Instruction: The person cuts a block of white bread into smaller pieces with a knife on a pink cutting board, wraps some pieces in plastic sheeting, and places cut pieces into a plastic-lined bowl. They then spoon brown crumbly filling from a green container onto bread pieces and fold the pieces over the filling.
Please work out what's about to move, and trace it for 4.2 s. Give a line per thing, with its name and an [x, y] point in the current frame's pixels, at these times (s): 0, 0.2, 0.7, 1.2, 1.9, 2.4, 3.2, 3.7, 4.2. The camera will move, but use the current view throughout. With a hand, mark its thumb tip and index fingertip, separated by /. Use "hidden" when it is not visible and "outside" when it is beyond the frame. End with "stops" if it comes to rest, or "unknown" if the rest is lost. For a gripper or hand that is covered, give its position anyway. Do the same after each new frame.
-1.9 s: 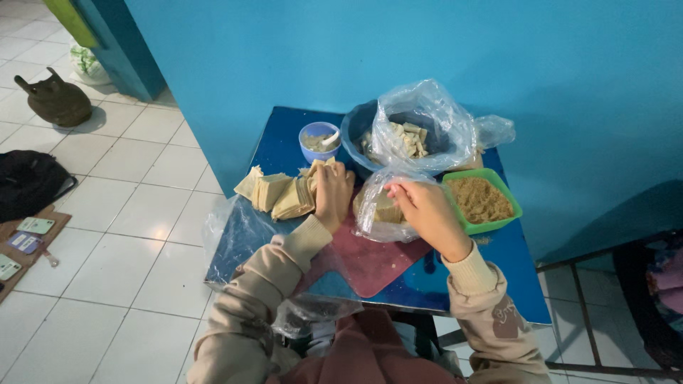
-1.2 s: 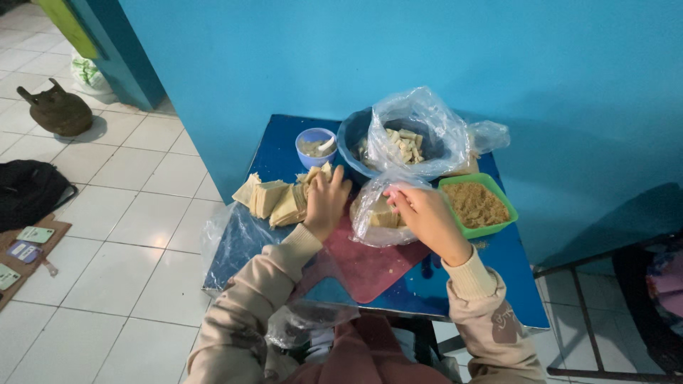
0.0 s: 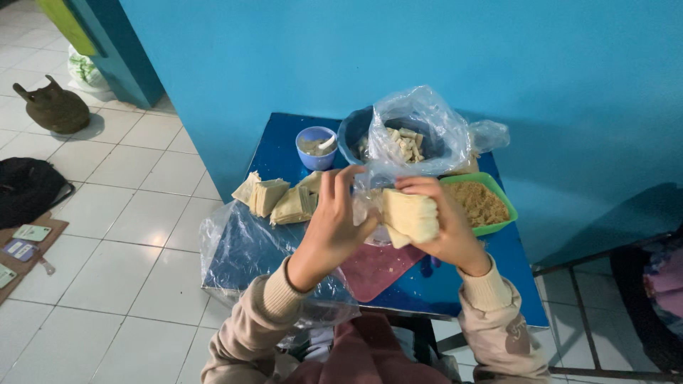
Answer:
clear plastic bag of pastry sheets: [379, 213] [383, 216] [384, 213] [385, 208] [382, 208] [394, 220] [393, 203] [383, 201] [384, 201]
thick stack of pale pastry sheets: [409, 217] [392, 199] [370, 207] hidden hidden hidden hidden hidden hidden
thin stack of pale pastry sheets: [312, 185] [312, 185] [312, 185] [319, 181] [324, 153] [416, 189] [383, 190] hidden hidden
stack of pale pastry wedges: [259, 194] [259, 194] [259, 194] [259, 194] [259, 194] [259, 194] [259, 194] [264, 190] [268, 181]
left hand: [373, 212]/[359, 167] [371, 195]/[369, 172] [370, 184]/[376, 174] [329, 179]/[328, 171] [312, 159]/[315, 146] [400, 197]/[401, 179] [379, 198]/[363, 176] [281, 187]/[244, 181] [287, 189]/[264, 163]
right hand: [397, 230]/[406, 191] [394, 217]/[395, 178] [377, 211]/[384, 180] [378, 214]/[376, 188] [393, 195]/[386, 178] [407, 197]/[404, 178] [387, 223]/[383, 207] [381, 208]/[381, 201] [376, 215]/[376, 207]

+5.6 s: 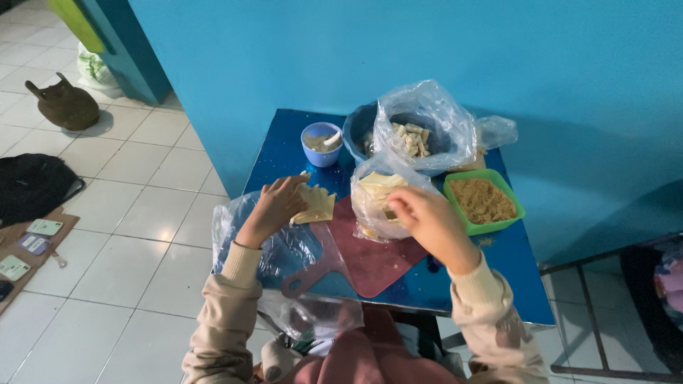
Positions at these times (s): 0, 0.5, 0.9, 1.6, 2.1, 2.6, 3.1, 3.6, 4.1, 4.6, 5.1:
fanned stack of pale pastry sheets: [312, 204] [305, 203] [302, 200] [297, 195] [324, 214] [330, 226] [331, 254] [318, 260] [311, 233] [296, 228] [296, 228]
left hand: [305, 204]/[306, 177] [304, 199]/[298, 176] [297, 198]/[285, 183] [280, 170]/[269, 158] [299, 207]/[303, 180] [314, 235]/[319, 203] [323, 270]/[329, 237] [305, 271]/[319, 227] [312, 223]/[294, 204] [337, 217]/[327, 180] [381, 210]/[391, 192]
right hand: [391, 203]/[391, 195] [321, 227]/[312, 207] [320, 221]/[311, 195] [316, 206]/[304, 186] [339, 223]/[335, 203] [337, 241]/[336, 219] [346, 239]/[332, 232] [372, 251]/[366, 243] [399, 203]/[390, 193] [401, 208]/[391, 196] [396, 211]/[387, 200]

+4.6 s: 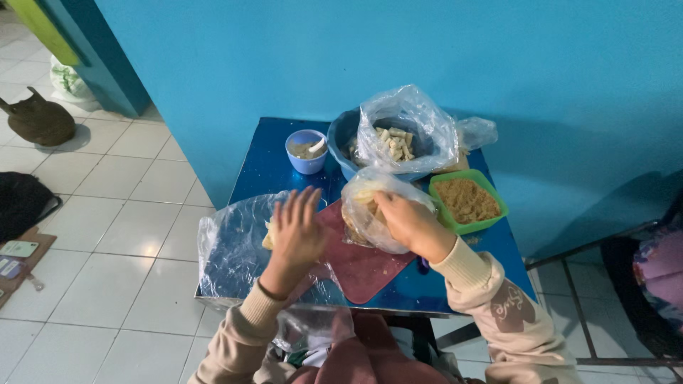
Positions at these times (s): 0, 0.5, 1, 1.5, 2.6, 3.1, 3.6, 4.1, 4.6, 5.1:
clear plastic bag of pastry sheets: [379, 210] [379, 215] [379, 213] [380, 212] [393, 220] [389, 214] [389, 210] [407, 221] [404, 234] [385, 239]
left hand: [326, 223]/[315, 186] [370, 214]/[379, 196] [369, 195]/[375, 181] [358, 179]/[371, 173] [375, 217]/[392, 184] [379, 225]/[392, 183] [376, 227]/[360, 176] [392, 251]/[388, 208] [396, 272]/[396, 230] [359, 249]/[369, 222]
right hand: [390, 212]/[379, 200] [384, 214]/[375, 204] [397, 201]/[389, 193] [406, 220]/[418, 169] [400, 237]/[388, 226] [401, 234]/[410, 213] [389, 264]/[390, 230] [437, 233]/[411, 252] [430, 236]/[397, 236] [409, 250]/[387, 244]

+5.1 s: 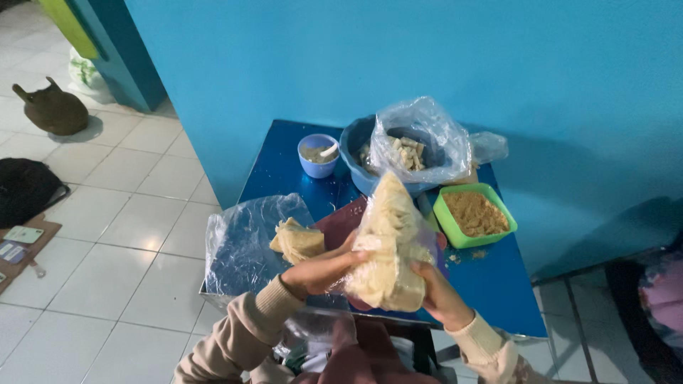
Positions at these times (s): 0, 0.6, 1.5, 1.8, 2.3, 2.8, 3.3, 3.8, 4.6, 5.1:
clear plastic bag of pastry sheets: [390, 247] [290, 175] [319, 133] [320, 131] [329, 124] stops
empty clear plastic sheet: [253, 245] [253, 245] [253, 245] [253, 245] [253, 245] [253, 245] [253, 245] [266, 256] [242, 229] [339, 217]
fanned stack of pale pastry sheets: [298, 241] [298, 241] [298, 241] [298, 241] [298, 241] [301, 245] [303, 242] [321, 213] [321, 208] [312, 219]
left hand: [363, 255]/[374, 230] [264, 182]/[280, 171] [326, 127]/[324, 117] [321, 139]/[312, 115] [317, 150]/[313, 126] [283, 248]/[274, 224] [295, 251]/[286, 221] [302, 252]/[284, 225] [203, 186]/[195, 185] [272, 144]/[265, 144]
right hand: [413, 260]/[390, 253] [369, 195]/[348, 196] [396, 221]/[375, 241] [388, 232]/[373, 249] [373, 260]/[364, 251] [366, 257]/[359, 249] [305, 259]/[293, 212] [319, 216]/[324, 185] [316, 196]/[311, 190] [387, 169]/[360, 157]

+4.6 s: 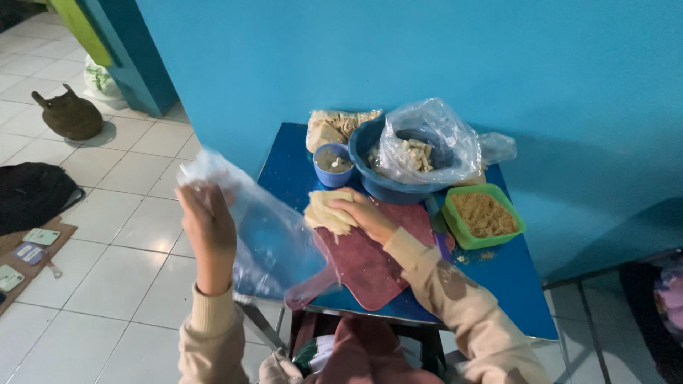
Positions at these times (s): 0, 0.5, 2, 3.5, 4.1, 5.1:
empty clear plastic sheet: [256, 229] [342, 214] [427, 116] hidden hidden hidden
fanned stack of pale pastry sheets: [330, 210] [321, 221] [334, 239] [308, 234] [307, 233] [296, 231]
left hand: [215, 188]/[207, 188] [282, 147]/[275, 148] [344, 253]/[352, 216] [312, 232]/[315, 213] [322, 251]/[318, 222] [309, 238]/[313, 225]
right hand: [325, 198]/[319, 193] [396, 171]/[369, 159] [404, 140]/[408, 121] [412, 248]/[407, 236] [385, 260]/[382, 251] [336, 250]/[321, 236]

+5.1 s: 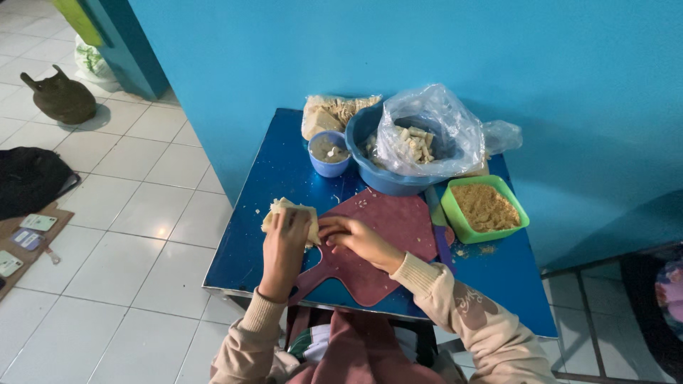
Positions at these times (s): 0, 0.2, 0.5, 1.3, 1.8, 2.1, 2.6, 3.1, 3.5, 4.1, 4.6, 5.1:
single pale pastry wedge: hidden hidden hidden [312, 238] [345, 248] [354, 247] [344, 242] [337, 247] [343, 246] [340, 246] [352, 241] [387, 229]
left hand: [306, 228]/[309, 215] [299, 225]/[291, 216] [296, 231]/[293, 217] [300, 237]/[296, 229] [327, 252]/[326, 239] [347, 254]/[346, 247] [331, 247]/[329, 240] [336, 265]/[330, 247] [344, 268]/[342, 256] [336, 256]/[337, 253] [341, 262]/[339, 248] [362, 263]/[370, 237]
right hand: [333, 240]/[317, 226] [329, 242]/[314, 229] [325, 242]/[313, 229] [320, 239]/[316, 224] [355, 243]/[348, 233] [366, 235]/[357, 225] [358, 248]/[354, 232] [356, 257]/[349, 245] [366, 265]/[356, 256] [363, 253]/[356, 244] [356, 244]/[357, 233] [387, 238]/[392, 210]

